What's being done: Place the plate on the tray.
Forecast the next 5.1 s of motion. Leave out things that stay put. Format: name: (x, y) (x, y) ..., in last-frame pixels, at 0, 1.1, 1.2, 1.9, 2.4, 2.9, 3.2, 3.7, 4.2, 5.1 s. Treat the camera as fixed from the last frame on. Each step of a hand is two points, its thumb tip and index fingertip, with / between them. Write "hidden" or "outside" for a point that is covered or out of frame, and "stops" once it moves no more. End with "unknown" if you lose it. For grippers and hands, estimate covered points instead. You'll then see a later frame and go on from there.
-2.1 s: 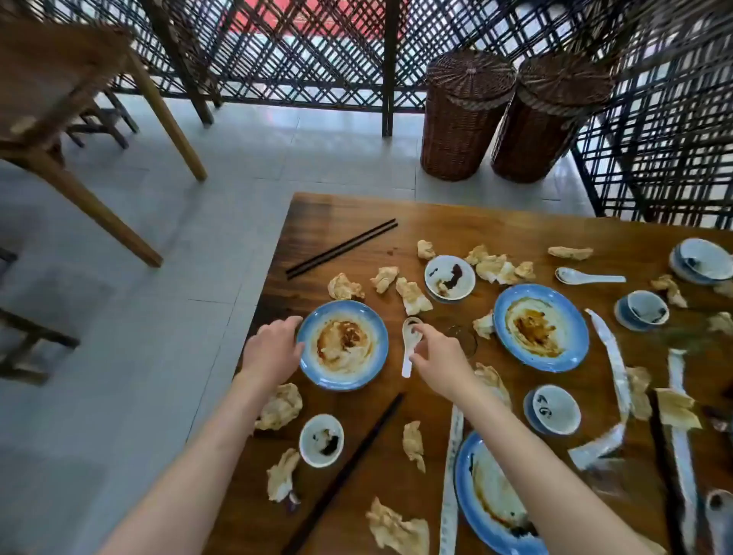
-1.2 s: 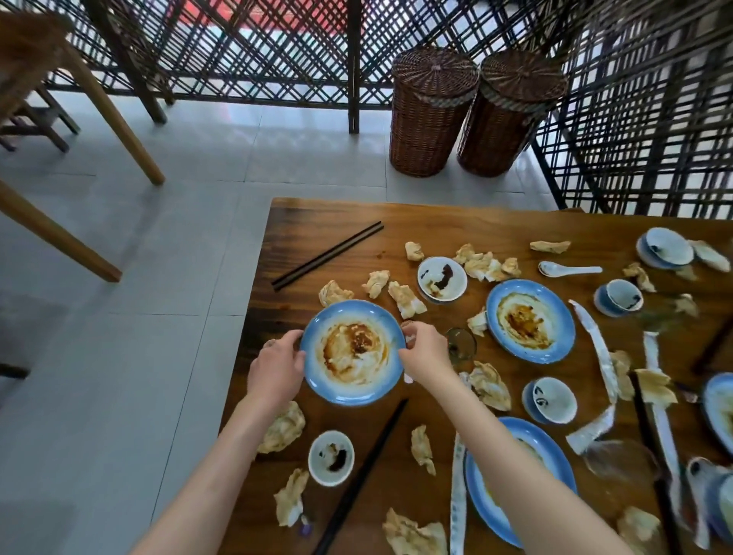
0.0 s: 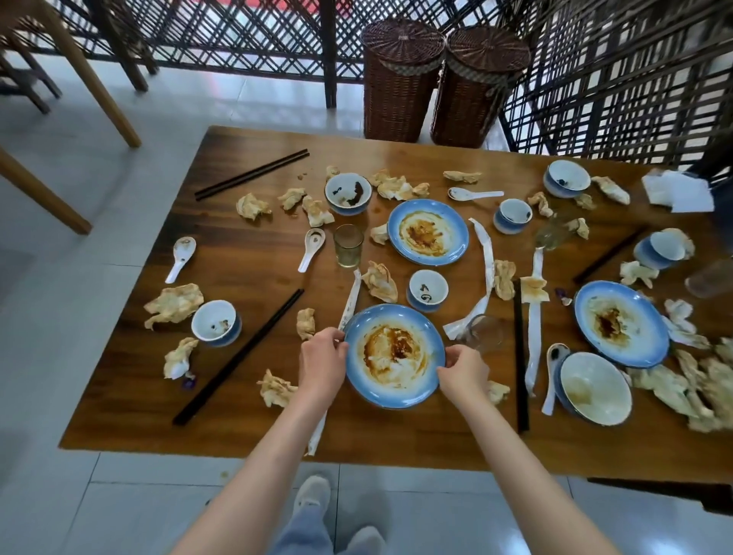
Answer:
blue-rimmed dirty plate: (393, 355) (399, 312) (408, 294) (441, 223) (433, 231) (432, 232) (430, 234) (430, 235) (471, 228) (629, 314)
left hand: (343, 338)/(341, 332) (344, 298)/(342, 287) (352, 280)/(350, 268) (399, 216)/(398, 205) (394, 226)/(390, 214) (394, 226)/(389, 211) (389, 224)/(382, 212) (394, 224)/(384, 212) (431, 215)/(421, 204) (585, 307)/(576, 296)
right hand: (436, 363)/(440, 353) (446, 318)/(445, 303) (455, 301)/(454, 289) (475, 233)/(480, 227) (470, 242)/(469, 238) (467, 244)/(468, 237) (464, 247)/(466, 238) (466, 244)/(465, 234) (505, 236)/(507, 229) (665, 320)/(657, 316)

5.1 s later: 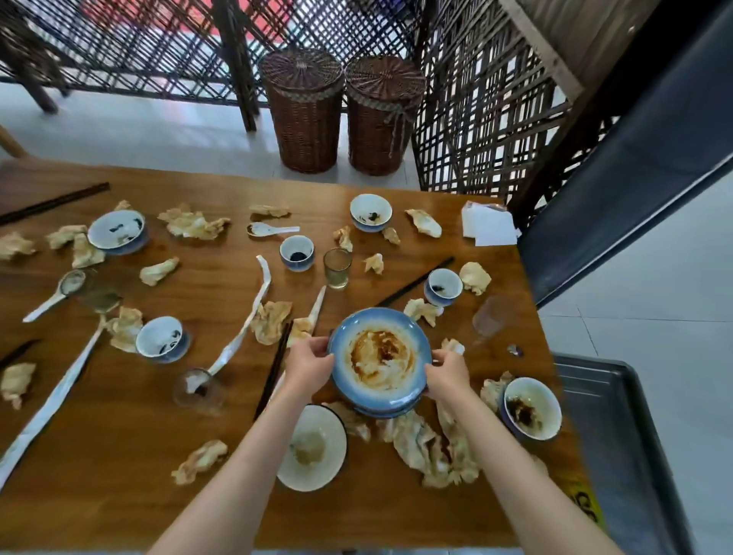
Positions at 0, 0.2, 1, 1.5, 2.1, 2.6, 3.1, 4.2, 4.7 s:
blue-rimmed dirty plate: (380, 358) (382, 362) (383, 365) (395, 349) (575, 340) (646, 361) (579, 377) (553, 392) (552, 392)
left hand: (337, 352)/(334, 339) (339, 354)/(342, 344) (341, 352)/(335, 341) (351, 332)/(345, 323) (523, 320)/(521, 314) (605, 352)/(593, 343) (551, 369)/(542, 365) (530, 387)/(528, 384) (530, 384)/(524, 381)
right hand: (418, 364)/(417, 359) (421, 368)/(421, 360) (424, 369)/(425, 349) (439, 353)/(441, 334) (629, 350)/(623, 330) (691, 365)/(682, 348) (613, 381)/(606, 366) (581, 392)/(575, 377) (585, 393)/(575, 378)

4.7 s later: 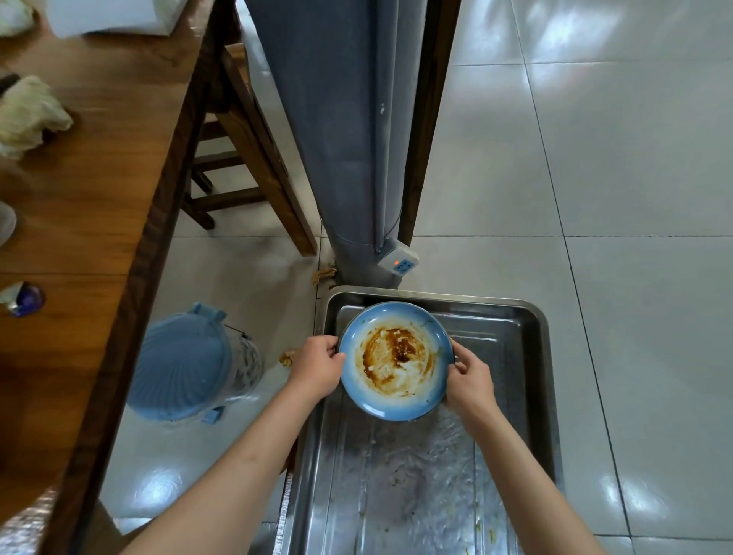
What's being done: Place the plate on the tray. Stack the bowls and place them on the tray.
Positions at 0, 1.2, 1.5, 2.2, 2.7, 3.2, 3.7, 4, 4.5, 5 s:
left hand: (343, 350)/(344, 342) (284, 365)/(265, 271) outside outside outside outside outside outside outside outside
right hand: (449, 364)/(444, 337) (382, 340)/(419, 249) (83, 425)/(152, 234) outside outside outside outside outside outside outside

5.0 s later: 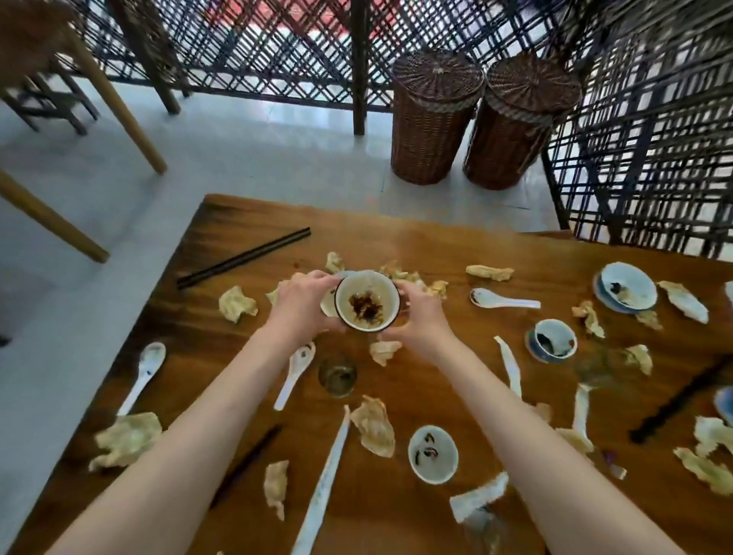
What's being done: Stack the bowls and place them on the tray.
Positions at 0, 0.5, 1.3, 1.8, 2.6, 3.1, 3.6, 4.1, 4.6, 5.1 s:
blue and white bowl with brown sauce: (366, 301) (352, 297) (422, 279) (589, 263) (606, 274) (601, 277) (605, 276) (640, 289) (644, 428) (611, 538)
blue and white bowl with dark scraps: (341, 278) (368, 288) (416, 305) (600, 293) (626, 299) (622, 302) (625, 303) (666, 333) (680, 517) outside
blue and white bowl with food bits: (625, 287) (625, 287) (625, 287) (625, 287) (625, 287) (622, 309) (626, 311) (669, 346) (683, 537) outside
left hand: (350, 324)/(343, 277) (324, 321)/(327, 272) (402, 304)/(402, 255) (596, 294)/(584, 253) (619, 300)/(608, 256) (608, 303)/(605, 258) (615, 313)/(608, 269) (663, 352)/(644, 296) (672, 548)/(643, 455) outside
right hand: (375, 337)/(384, 288) (348, 322)/(364, 277) (421, 316)/(440, 270) (612, 305)/(627, 265) (640, 307)/(652, 270) (633, 314)/(647, 271) (632, 321)/(643, 278) (681, 362)/(690, 302) outside/(710, 469) outside

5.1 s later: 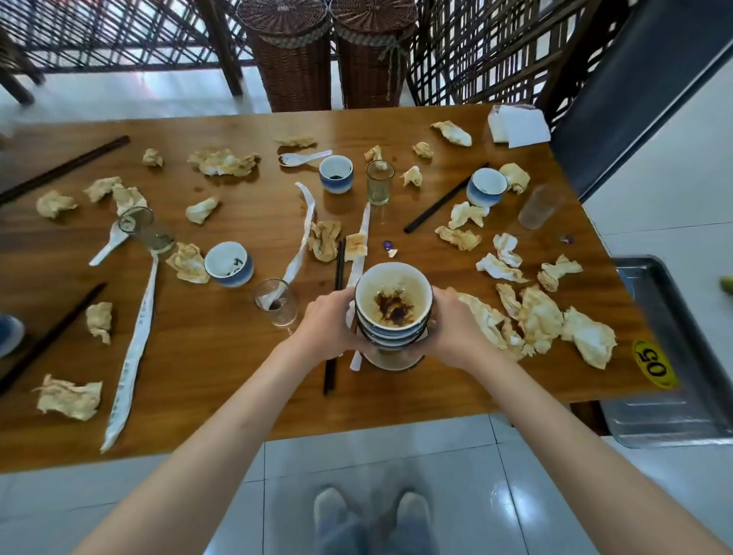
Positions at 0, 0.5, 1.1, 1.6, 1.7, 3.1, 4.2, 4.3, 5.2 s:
blue and white bowl with brown sauce: (393, 298) (399, 320) (397, 324) (411, 314) (427, 308) outside (626, 324) (625, 328) (621, 332)
blue and white bowl with dark scraps: (392, 335) (395, 356) (393, 360) (403, 352) (417, 346) outside hidden hidden hidden
blue and white bowl with food bits: (391, 344) (394, 363) (391, 365) (402, 357) (415, 352) outside hidden hidden hidden
wide dark-rimmed bowl: (392, 358) (392, 358) (389, 373) (395, 366) (404, 359) (652, 332) hidden hidden hidden
left hand: (379, 350)/(372, 295) (379, 368)/(373, 304) (381, 378)/(374, 302) (389, 370)/(392, 299) (404, 363)/(406, 292) outside/(723, 265) (628, 353)/(601, 313) stops
right hand: (399, 354)/(408, 295) (398, 371)/(410, 311) (396, 381)/(408, 309) (409, 375)/(422, 303) (423, 368)/(438, 295) outside (635, 355)/(621, 312) (633, 359)/(621, 316) (625, 362)/(616, 320)

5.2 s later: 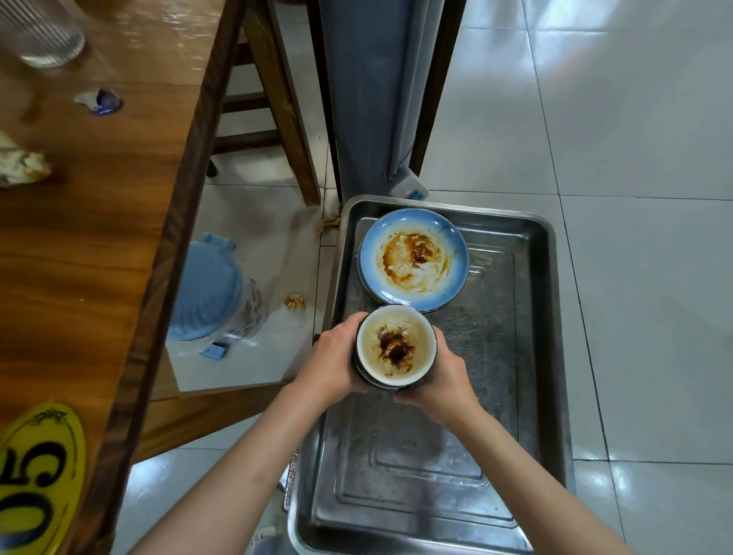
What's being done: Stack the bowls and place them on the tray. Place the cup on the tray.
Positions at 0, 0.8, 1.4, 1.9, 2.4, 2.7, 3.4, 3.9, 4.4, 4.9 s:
left hand: (382, 390)/(375, 314) (330, 369)/(320, 278) unknown
right hand: (392, 398)/(411, 322) (433, 367)/(440, 270) unknown

